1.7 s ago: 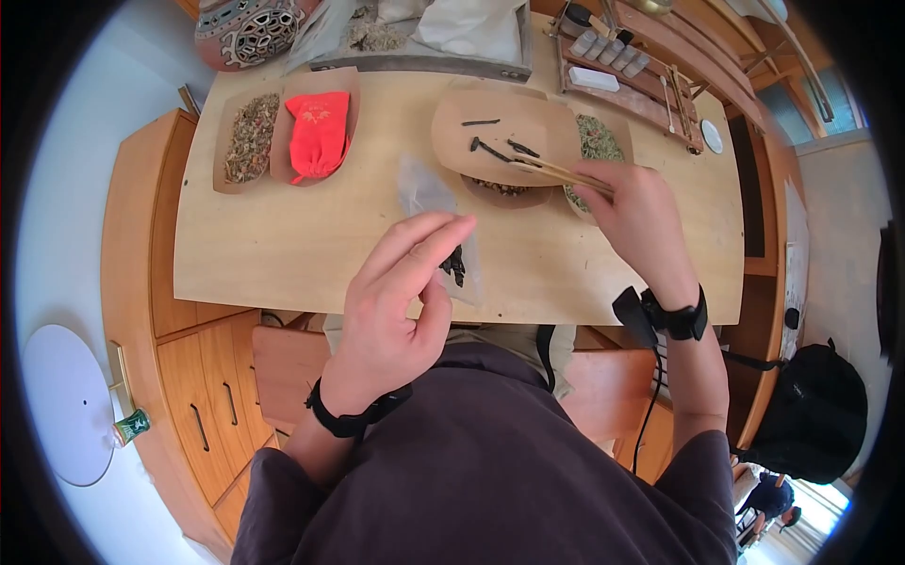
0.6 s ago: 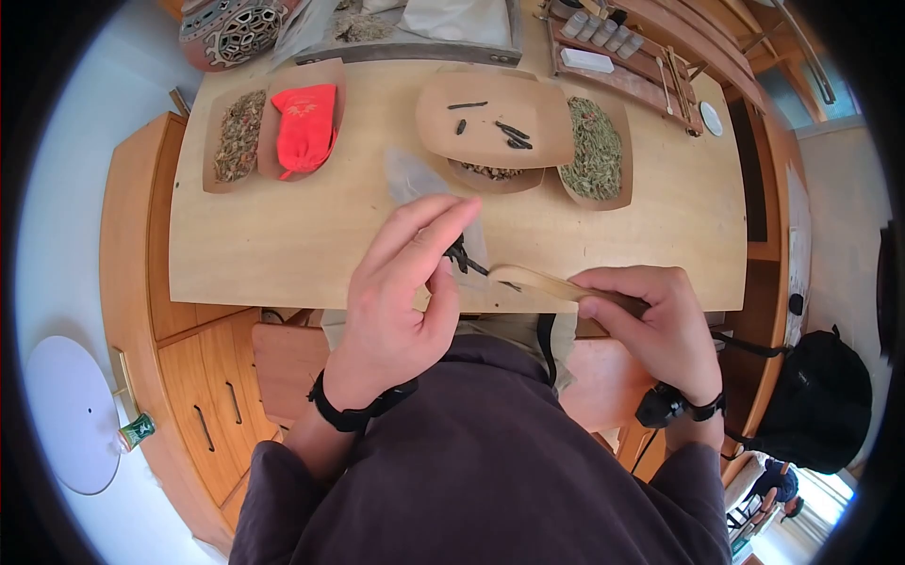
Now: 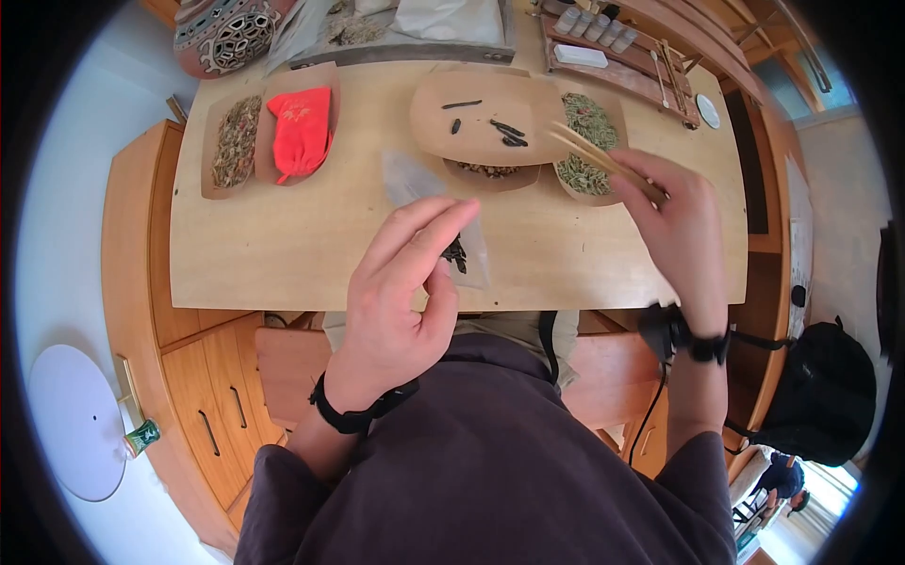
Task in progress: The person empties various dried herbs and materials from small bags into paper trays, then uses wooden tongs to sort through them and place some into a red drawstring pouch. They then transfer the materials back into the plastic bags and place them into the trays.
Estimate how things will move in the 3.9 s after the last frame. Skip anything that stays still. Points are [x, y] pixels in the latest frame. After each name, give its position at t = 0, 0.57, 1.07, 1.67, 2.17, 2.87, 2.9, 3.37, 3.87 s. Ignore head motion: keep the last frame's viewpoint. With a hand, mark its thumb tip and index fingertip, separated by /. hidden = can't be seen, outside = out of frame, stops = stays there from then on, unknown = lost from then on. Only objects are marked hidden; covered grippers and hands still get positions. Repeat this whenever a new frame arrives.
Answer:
wooden tongs: [605, 161] [563, 139] [573, 259] [575, 133] [512, 108] [550, 267] [547, 263] [599, 146] [567, 150]
dark herb stick: [508, 129] [504, 125] [473, 241] hidden hidden hidden hidden hidden hidden
long thin dark herb stick: [461, 103] [461, 103] [461, 103] [461, 103] [459, 104] [463, 246] [463, 246] hidden hidden
left hand: [433, 263]/[473, 205] [420, 271]/[459, 206] [422, 255]/[460, 194] [426, 264]/[465, 199] [416, 262]/[452, 201] [436, 256]/[476, 198] [436, 257]/[476, 199] [432, 263]/[469, 204] [423, 267]/[458, 204]
right hand: [620, 184]/[618, 159] [584, 151]/[582, 136] [604, 272]/[598, 243] [594, 154]/[589, 129] [540, 117]/[532, 104] [576, 283]/[571, 259] [572, 281]/[568, 258] [618, 163]/[613, 145] [589, 166]/[585, 148]

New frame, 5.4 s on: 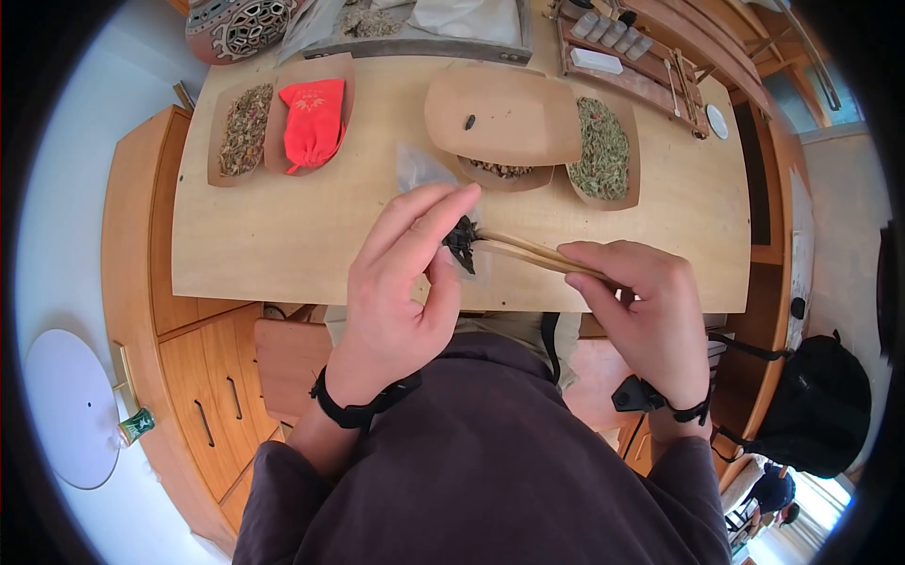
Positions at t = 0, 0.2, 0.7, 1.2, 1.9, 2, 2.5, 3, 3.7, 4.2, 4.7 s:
wooden tongs: [549, 258] [537, 260] [546, 144] [516, 134] [564, 246] [577, 231] [564, 237] stops
paper tray for dark herb sticks: [503, 116] [503, 116] [503, 116] [503, 116] [503, 116] [503, 116] [503, 116] [518, 103] [712, 370] [629, 351] [661, 373]
translucent sachet with dark herbs: [458, 232] [457, 233] [460, 242] [447, 236] [456, 233] [453, 234] [456, 242] [448, 232] [454, 255] [453, 258] [466, 248]
left hand: [434, 252]/[473, 193] [435, 259]/[470, 194] [437, 263]/[478, 203] [424, 256]/[461, 199] [435, 249]/[475, 193] [431, 254]/[469, 196] [429, 274]/[466, 221] [419, 288]/[445, 232] [402, 293]/[424, 234] [409, 288]/[422, 224] [424, 274]/[452, 217]
right hand: [578, 281]/[573, 253] [572, 285]/[565, 255] [561, 159]/[560, 138] [538, 141]/[532, 133] [581, 262]/[577, 234] [593, 257]/[593, 232] [589, 252]/[596, 233] [582, 173]/[581, 162] [693, 413]/[696, 412] [632, 389]/[633, 387] [660, 394]/[659, 389]

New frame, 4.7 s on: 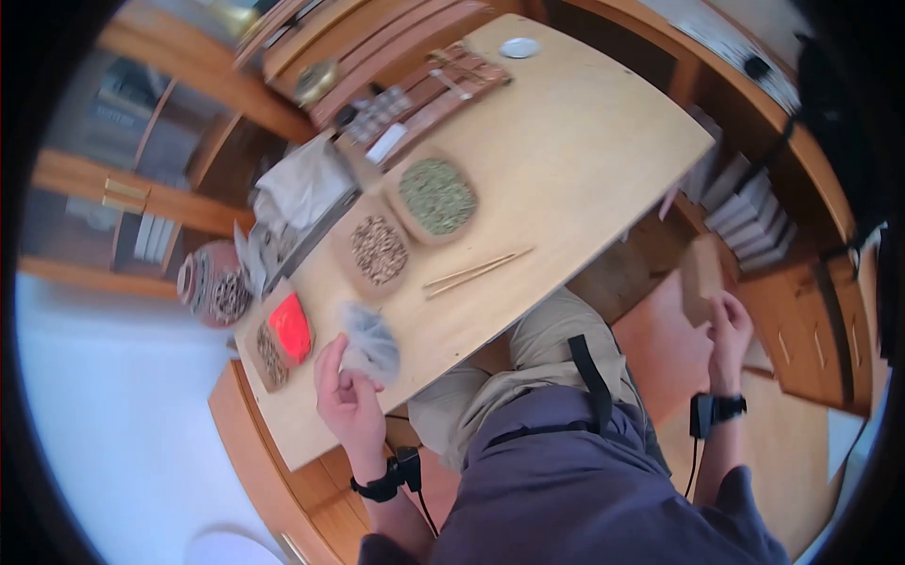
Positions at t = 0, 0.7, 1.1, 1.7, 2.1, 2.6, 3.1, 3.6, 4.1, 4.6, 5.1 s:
paper tray for dark herb sticks: [701, 278] [302, 263] [308, 278] [321, 282] stops
translucent sachet with dark herbs: [369, 345] [348, 385] [343, 399] [352, 388] [351, 379] [351, 365] [365, 366] [365, 382] [306, 317] [311, 304] [315, 297]
left hand: [357, 374]/[340, 337] [356, 412]/[334, 380] [349, 421]/[326, 390] [355, 409]/[334, 376] [356, 398]/[333, 365] [353, 397]/[307, 361] [367, 378]/[351, 366] [346, 389]/[330, 370] [365, 428]/[358, 416] [327, 385]/[307, 366] [341, 328]/[328, 308]
right hand: [714, 299]/[712, 295] [299, 329]/[293, 327] [293, 352]/[293, 342] [299, 523]/[323, 507] [345, 407]/[358, 384] [375, 358]/[377, 350] [368, 362]/[361, 347] [361, 366]/[348, 358] [312, 312]/[305, 309] [311, 302]/[319, 289] [328, 298]/[318, 287]

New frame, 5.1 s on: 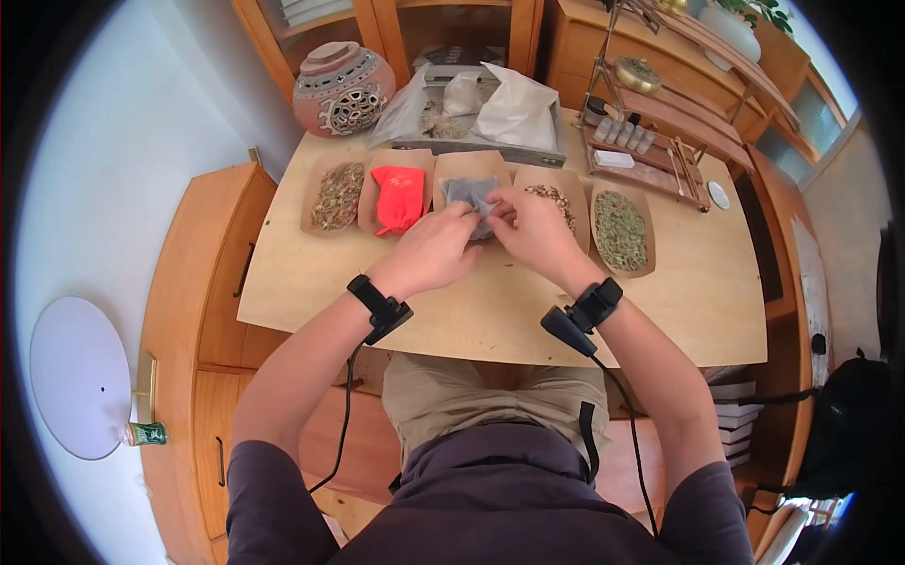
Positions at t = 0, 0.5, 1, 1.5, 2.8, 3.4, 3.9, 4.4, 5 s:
translucent white sachet: hidden hidden hidden [423, 90] [410, 96] [397, 95] [399, 89] [520, 267] [529, 318]
left hand: [474, 249]/[475, 222] [472, 252]/[478, 218] [467, 192]/[475, 166] [415, 143]/[415, 129] [387, 128]/[380, 118] [372, 97]/[365, 97] [352, 103]/[350, 103] [435, 294]/[436, 284] [478, 327]/[478, 315]
right hand: [496, 217]/[492, 199] [573, 320]/[568, 318] [577, 342]/[575, 342] [584, 342]/[581, 343] [585, 342]/[584, 342] [584, 340]/[583, 342] [583, 340]/[581, 342] [580, 332]/[577, 323] [570, 322]/[566, 314]

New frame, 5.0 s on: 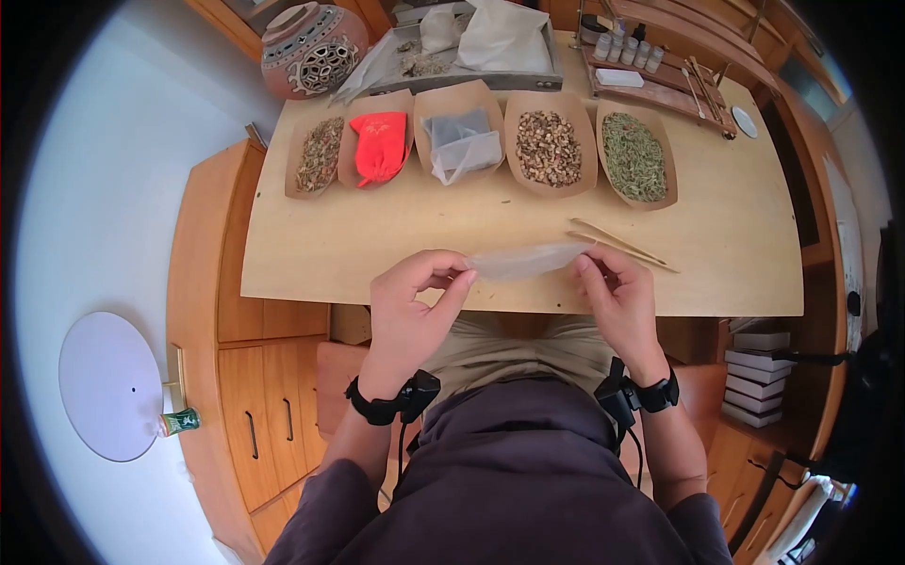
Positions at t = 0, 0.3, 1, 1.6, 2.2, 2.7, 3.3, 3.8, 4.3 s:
translucent white sachet: [523, 261] [513, 260] [471, 235] [470, 240] [490, 253] [475, 238] [441, 214] [427, 215] [430, 229]
paper tray of chopped brown roots: [549, 145] [549, 145] [549, 145] [566, 166] [581, 203] [578, 206] [574, 206] [582, 208] [584, 243]
left hand: [465, 276]/[464, 263] [464, 273]/[463, 264] [418, 272]/[413, 266] [422, 284]/[421, 255] [436, 284]/[437, 262] [425, 276]/[418, 267] [429, 277]/[417, 284] [434, 272]/[431, 263] [438, 277]/[443, 264]
right hand: [577, 263]/[573, 254] [566, 264]/[559, 251] [571, 215]/[571, 193] [591, 217]/[596, 210] [597, 277]/[626, 244] [587, 268]/[628, 233] [586, 257]/[622, 218] [604, 262]/[638, 217] [626, 316]/[663, 253]

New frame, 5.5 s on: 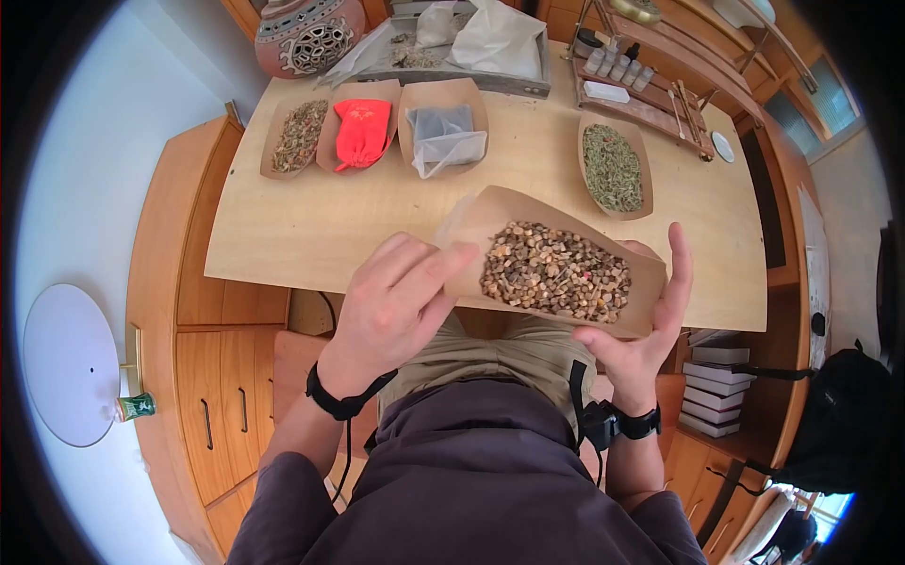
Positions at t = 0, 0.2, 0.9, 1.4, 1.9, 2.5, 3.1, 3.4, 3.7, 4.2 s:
translucent white sachet: [452, 226] [456, 233] [465, 221] [473, 249] [481, 251] [474, 257] [469, 260] [465, 264] [455, 258] [444, 253]
paper tray of chopped brown roots: [554, 266] [576, 256] [560, 264] [574, 271] [577, 272] [569, 261] [561, 256] [561, 255] [548, 249] [535, 235]
left hand: [446, 285]/[467, 252] [447, 277]/[446, 249] [464, 298]/[472, 281] [478, 303]/[484, 291] [479, 306]/[496, 292] [478, 302]/[495, 287] [474, 302]/[492, 287] [470, 305]/[488, 290] [468, 294]/[477, 282] [466, 283]/[473, 272]
right hand: [572, 333]/[660, 236] [592, 315]/[654, 253] [593, 321]/[640, 269] [603, 311]/[642, 281] [607, 310]/[641, 282] [603, 300]/[633, 265] [602, 295]/[625, 250] [599, 290]/[615, 245] [588, 286]/[596, 235] [584, 271]/[585, 219]

